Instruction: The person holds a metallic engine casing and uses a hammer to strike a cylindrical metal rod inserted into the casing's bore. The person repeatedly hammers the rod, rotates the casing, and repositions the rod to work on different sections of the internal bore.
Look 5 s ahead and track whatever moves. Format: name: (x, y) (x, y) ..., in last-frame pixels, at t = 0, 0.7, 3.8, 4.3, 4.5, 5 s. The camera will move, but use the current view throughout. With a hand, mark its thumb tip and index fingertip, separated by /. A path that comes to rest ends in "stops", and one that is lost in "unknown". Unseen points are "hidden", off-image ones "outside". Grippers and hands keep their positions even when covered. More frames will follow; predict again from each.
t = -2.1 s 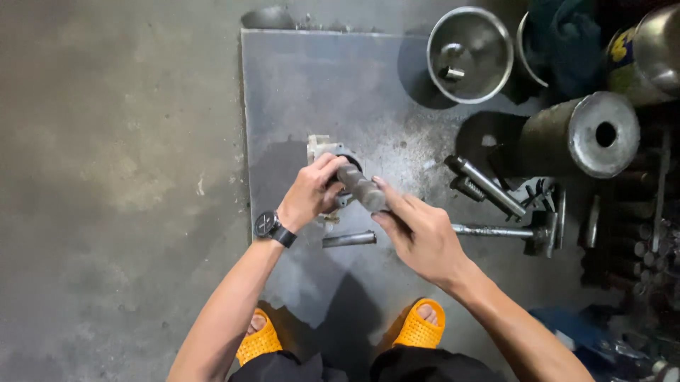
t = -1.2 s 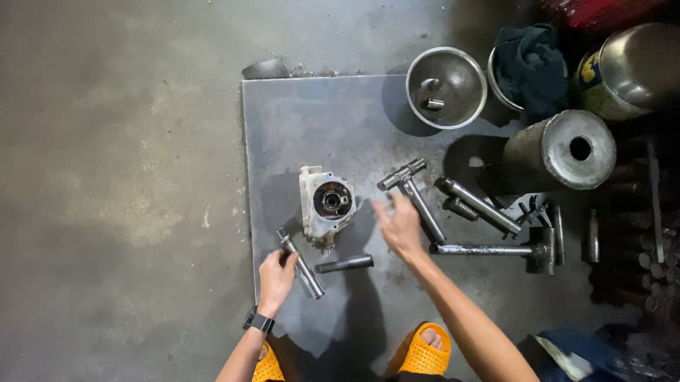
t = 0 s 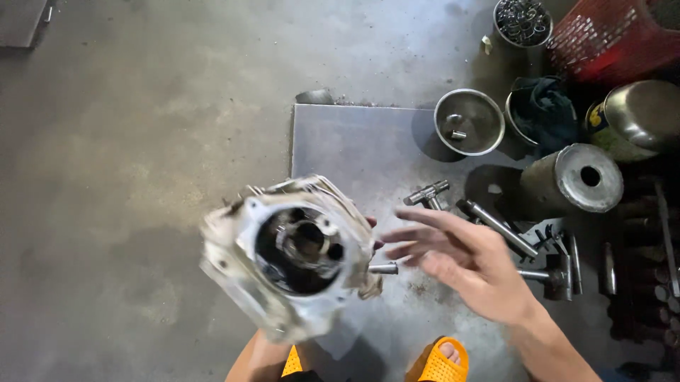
aluminium engine casing: (290, 257) (331, 269) (337, 266) (324, 254) (321, 253) (325, 257)
left hand: (289, 219)/(325, 198) (296, 240)/(325, 219) unknown
right hand: (420, 266)/(402, 218) (411, 290)/(406, 269) (412, 272)/(406, 245) (384, 275)/(391, 221) (385, 277)/(391, 224) (382, 283)/(391, 230)

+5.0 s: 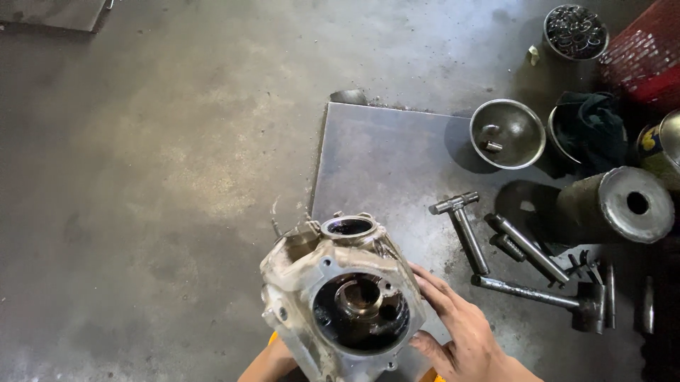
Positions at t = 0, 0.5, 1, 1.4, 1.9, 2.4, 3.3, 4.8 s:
aluminium engine casing: (342, 299) (366, 302) (398, 242) (351, 219) (355, 208) (352, 209) (347, 211) (347, 265)
long stepped steel rod: hidden hidden hidden hidden hidden hidden (342, 298) (330, 267)
right hand: (406, 337)/(418, 276) (434, 329)/(424, 280) (473, 245)/(436, 225) (535, 168)/(436, 99) (516, 154)/(434, 90) (473, 161)/(408, 101) (367, 205)/(380, 156) (405, 244)/(419, 237)

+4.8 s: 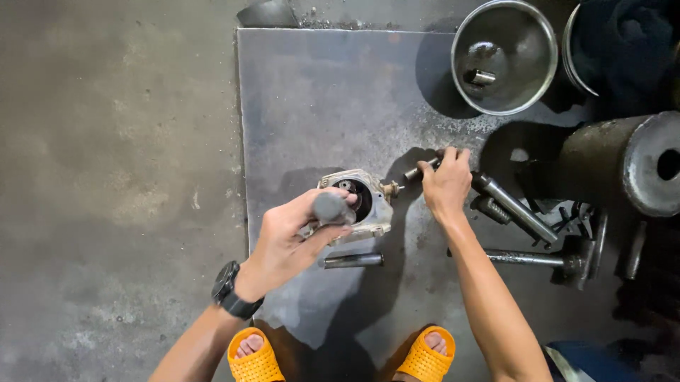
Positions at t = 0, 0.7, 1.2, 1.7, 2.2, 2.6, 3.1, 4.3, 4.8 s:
short steel hammer: (427, 175) (427, 175) (427, 175) (427, 175) (427, 175) (427, 175) (435, 166) (395, 207) (384, 205)
long stepped steel rod: (333, 209) (355, 212) (357, 213) (352, 210) (337, 202) (346, 202) (349, 196) (353, 186) hidden
left hand: (346, 230)/(346, 199) (349, 225)/(360, 194) (350, 225)/(362, 196) (345, 220)/(355, 189) (321, 218)/(340, 187) (335, 208)/(355, 173) (341, 205)/(357, 175) (346, 202)/(355, 177) (343, 200)/(359, 175)
right hand: (421, 162)/(440, 154) (421, 167)/(437, 162) (420, 168)/(436, 162) (421, 168)/(436, 162) (422, 172)/(435, 161) (420, 176)/(432, 168) (432, 170)/(441, 161) (396, 247)/(401, 202) (387, 246)/(393, 202)

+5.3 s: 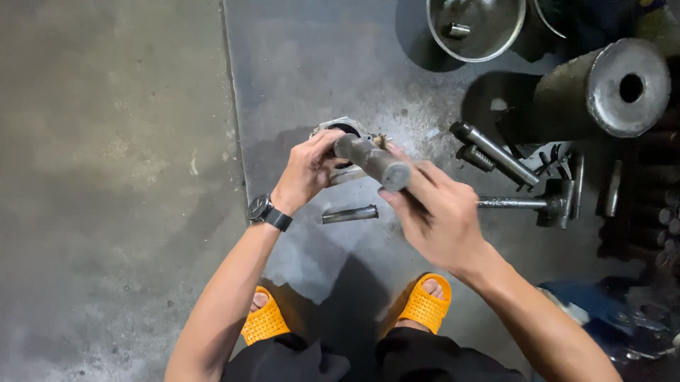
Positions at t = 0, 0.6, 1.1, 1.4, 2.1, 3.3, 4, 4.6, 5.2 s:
short steel hammer: (382, 170) (377, 160) (397, 144) (418, 117) (393, 118) (420, 135) (423, 133) (399, 169) (389, 168)
long stepped steel rod: hidden hidden (332, 142) (294, 138) (265, 144) (344, 169) (342, 168) hidden hidden
left hand: (342, 158)/(345, 132) (340, 164)/(349, 135) (334, 152)/(334, 127) (302, 149)/(291, 122) (274, 149)/(260, 128) (338, 182)/(349, 151) (337, 178)/(346, 152) (338, 165)/(352, 136) (344, 161)/(352, 133)
right hand: (384, 192)/(390, 145) (379, 182)/(380, 140) (390, 166)/(402, 172) (411, 125)/(423, 91) (393, 114)/(394, 107) (424, 146)/(425, 139) (422, 142)/(432, 141) (398, 186)/(401, 151) (394, 192)/(396, 147)

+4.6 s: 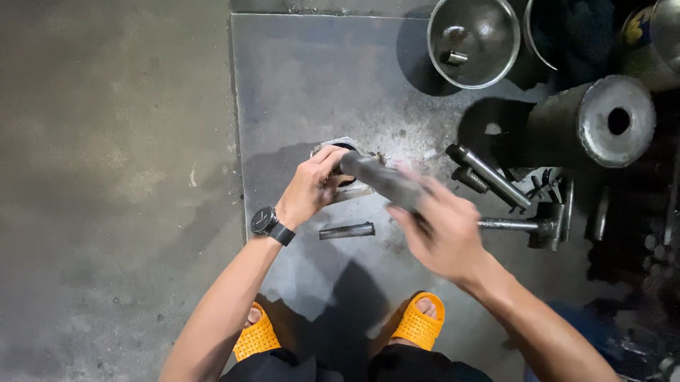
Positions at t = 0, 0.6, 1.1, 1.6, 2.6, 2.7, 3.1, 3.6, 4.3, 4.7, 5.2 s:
aluminium engine casing: (344, 170) (344, 170) (344, 170) (344, 170) (342, 177) (343, 177) outside hidden hidden hidden hidden
short steel hammer: (393, 189) (383, 189) (391, 187) (425, 153) stops
long stepped steel rod: hidden hidden hidden (327, 154) (302, 252) stops
left hand: (337, 181)/(351, 154) (343, 177)/(351, 151) (347, 173)/(349, 148) (336, 165)/(330, 143) (316, 168)/(314, 154) (320, 170)/(313, 152) outside/(101, 189) unknown
right hand: (391, 206)/(394, 173) (387, 211)/(389, 168) (391, 210)/(394, 174) (409, 180)/(417, 172) (361, 185)/(362, 170) (365, 187)/(366, 173) (406, 278)/(446, 163) unknown

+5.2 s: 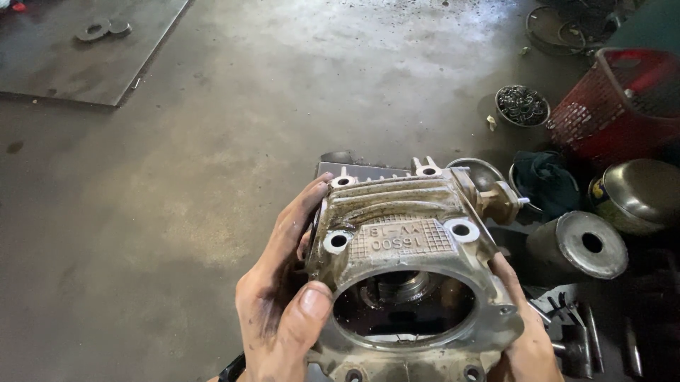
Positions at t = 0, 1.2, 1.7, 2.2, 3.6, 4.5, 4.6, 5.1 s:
aluminium engine casing: (412, 274) (404, 282) (409, 282) (410, 291) (392, 263) stops
short dark steel rod: hidden hidden hidden hidden (357, 362) (376, 290) (376, 294) (373, 299)
left hand: (315, 284)/(316, 190) (301, 295)/(338, 203) (316, 295)/(347, 210) (334, 294)/(351, 221) (353, 374)/(357, 362) (374, 305)/(380, 281) (372, 309)/(379, 284) (367, 312)/(377, 289)

